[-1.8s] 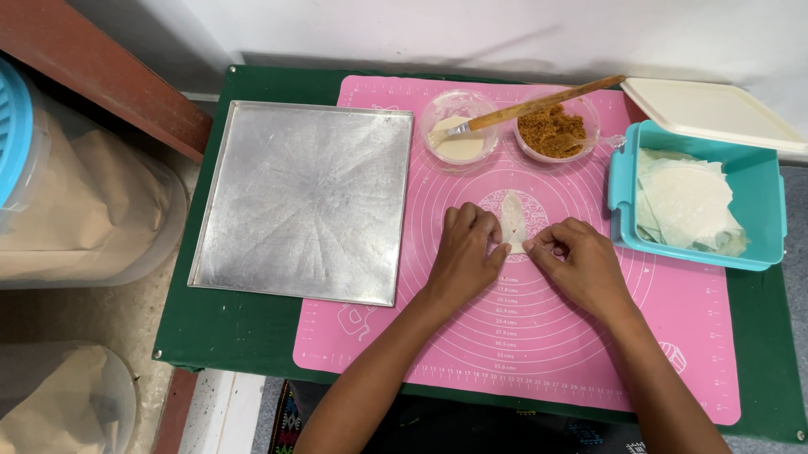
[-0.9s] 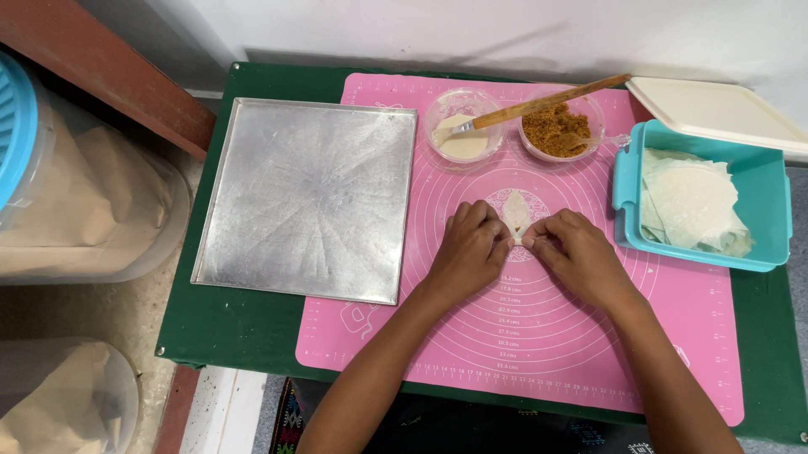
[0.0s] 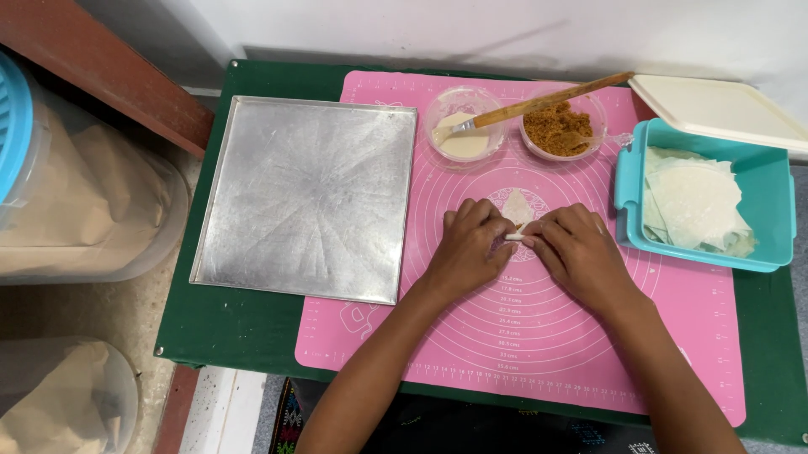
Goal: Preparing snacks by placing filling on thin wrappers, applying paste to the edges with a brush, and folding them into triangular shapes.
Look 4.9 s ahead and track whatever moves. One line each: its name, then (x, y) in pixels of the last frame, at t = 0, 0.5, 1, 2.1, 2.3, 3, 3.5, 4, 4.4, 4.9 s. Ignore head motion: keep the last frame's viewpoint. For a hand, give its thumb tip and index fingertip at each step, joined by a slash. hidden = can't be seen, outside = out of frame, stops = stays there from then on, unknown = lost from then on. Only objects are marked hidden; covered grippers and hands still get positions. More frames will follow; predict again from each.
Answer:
thin white pastry wrapper: (516, 221) (520, 216) (519, 218) (520, 215) (521, 214) (518, 211) (520, 207) (520, 204) stops
left hand: (512, 248)/(510, 237) (511, 236)/(515, 238) (514, 234)/(513, 234) (512, 224)/(510, 226) (514, 223)/(514, 223) (509, 222)/(507, 222) (511, 217)/(509, 220) (513, 215)/(507, 210) (510, 209)/(507, 214) (510, 206)/(506, 210)
right hand: (529, 240)/(527, 231) (531, 239)/(532, 233) (531, 239)/(525, 228) (528, 232)/(525, 219) (529, 225)/(528, 216) (526, 225)/(526, 217) (529, 216)/(528, 208) (528, 214)/(526, 205) (528, 206)/(526, 197) (528, 206)/(526, 196)

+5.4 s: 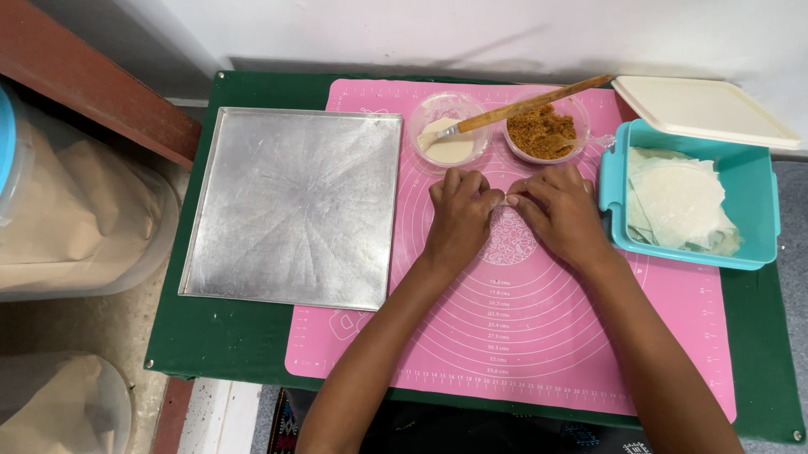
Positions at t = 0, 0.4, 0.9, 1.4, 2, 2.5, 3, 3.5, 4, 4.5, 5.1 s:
thin white pastry wrapper: (505, 199) (503, 197) (506, 191) (507, 188) (503, 197) (415, 190) (363, 180) stops
left hand: (490, 204)/(496, 206) (491, 200)/(496, 204) (496, 195)/(496, 197) (496, 187)/(495, 187) (501, 210)/(493, 198) (400, 214)/(395, 198) (344, 199)/(342, 187) (347, 198)/(340, 188) (494, 207)/(494, 203) (642, 192)/(659, 182) (649, 189)/(657, 173)
right hand: (513, 201)/(511, 190) (511, 204)/(507, 192) (510, 190)/(509, 184) (509, 190)/(507, 182) (510, 200)/(510, 194) (410, 202)/(413, 187) (361, 191)/(359, 185) (372, 201)/(369, 186) (527, 217)/(531, 203) (721, 209)/(718, 207) (712, 195)/(718, 184)

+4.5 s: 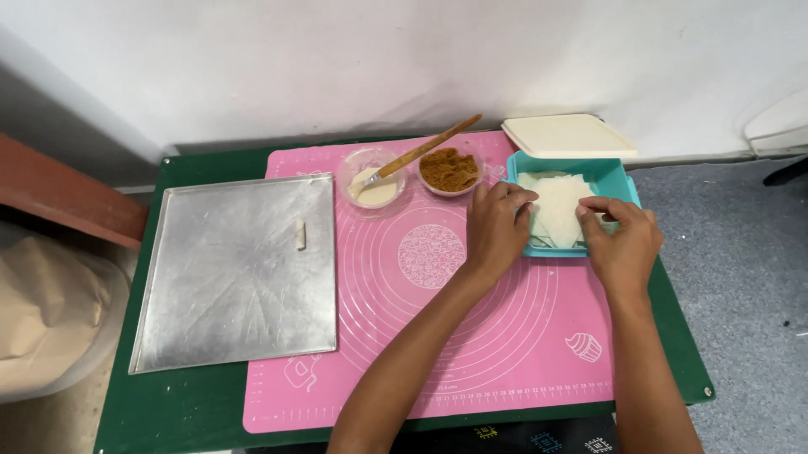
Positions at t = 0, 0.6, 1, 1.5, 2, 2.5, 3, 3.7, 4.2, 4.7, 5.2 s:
thin white pastry wrapper: (558, 208) (559, 211) (566, 212) (451, 231) (432, 254) (427, 258) (436, 261) stops
left hand: (526, 207)/(535, 197) (537, 204)/(539, 191) (552, 206)/(560, 172) (441, 235)/(432, 222) (416, 259)/(412, 253) (409, 270)/(400, 265) (404, 265)/(399, 264) (424, 198)/(432, 205) (435, 189)/(437, 197) stops
right hand: (585, 210)/(583, 209) (579, 200)/(582, 192) (579, 199)/(588, 192) (480, 233)/(483, 216) (426, 239)/(430, 202) (432, 251)/(431, 225) (452, 216)/(451, 209) (493, 166)/(499, 163) (501, 162)/(500, 156) (494, 164)/(494, 160) (490, 172)/(489, 167)

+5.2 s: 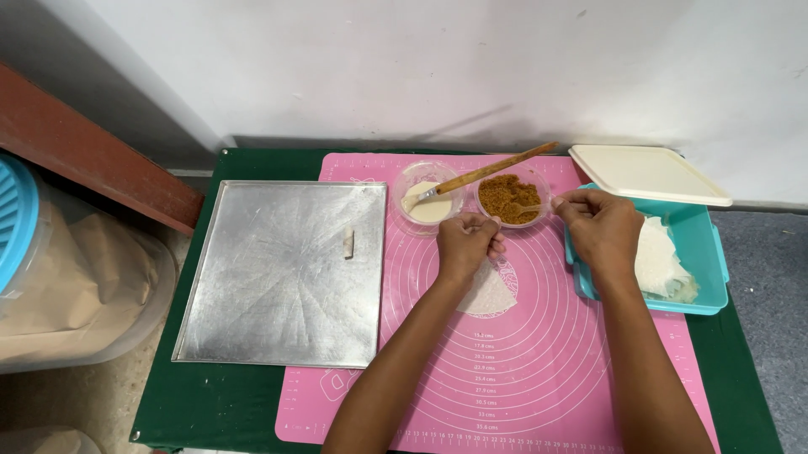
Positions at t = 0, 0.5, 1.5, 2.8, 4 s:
small clear plastic spoon: (542, 207) (540, 218) (547, 212) (526, 270) (503, 294)
left hand: (497, 221)/(496, 226) (492, 233)/(491, 237) (494, 229)/(494, 234) (461, 264)/(464, 259) (471, 299)/(473, 284)
right hand: (562, 205)/(561, 200) (559, 216)/(558, 210) (567, 211)/(573, 205) (551, 264)/(552, 258) (523, 288)/(526, 285)

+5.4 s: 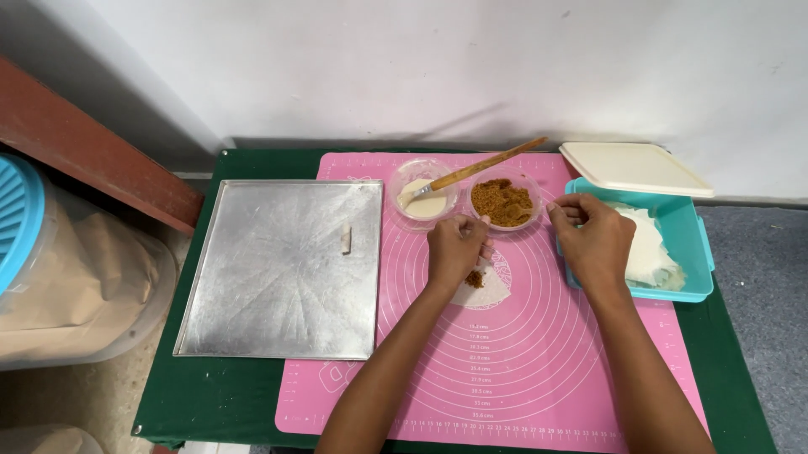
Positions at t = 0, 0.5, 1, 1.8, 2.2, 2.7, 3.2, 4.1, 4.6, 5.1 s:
wooden-handled brush: (476, 168) (476, 168) (473, 169) (540, 185) (574, 210) (569, 239) (563, 237) (564, 239) (577, 240) (575, 231)
left hand: (490, 221)/(491, 235) (472, 218)/(477, 230) (416, 218)/(429, 230) (413, 217)/(424, 225) (436, 243)/(438, 245) (458, 263)/(451, 261) (456, 263)/(450, 259) stops
right hand: (556, 209)/(558, 205) (541, 191)/(552, 179) (487, 155)/(493, 158) (568, 171)/(561, 175) (613, 201)/(597, 206) (598, 229)/(585, 232) (587, 228)/(580, 232) (585, 230)/(579, 231) (603, 233)/(595, 238) (610, 224)/(597, 226)

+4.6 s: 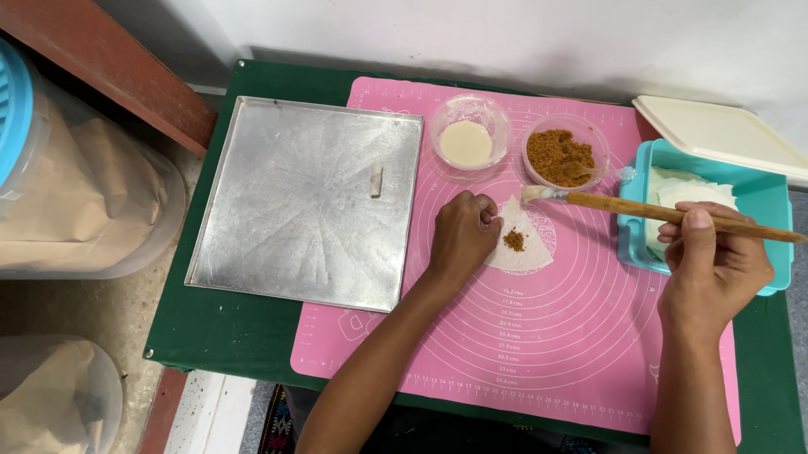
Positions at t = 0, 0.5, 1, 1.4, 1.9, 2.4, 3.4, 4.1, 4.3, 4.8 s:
wooden-handled brush: (659, 213) (663, 203) (573, 129) (535, 123) stops
left hand: (498, 221)/(494, 218) (495, 219)/(495, 221) (466, 185)/(457, 150) (469, 192)/(455, 159) (466, 193)/(447, 156) (484, 226)/(497, 229) (486, 238)/(505, 238) (480, 236)/(490, 239) stops
right hand: (700, 210)/(685, 214) (718, 200)/(695, 200) (617, 120)/(605, 126) (569, 116)/(563, 118) (596, 124)/(604, 120) (496, 258)/(497, 250) (541, 250)/(528, 237) (524, 246)/(516, 233) (476, 270)/(485, 258) (491, 255)/(496, 259)

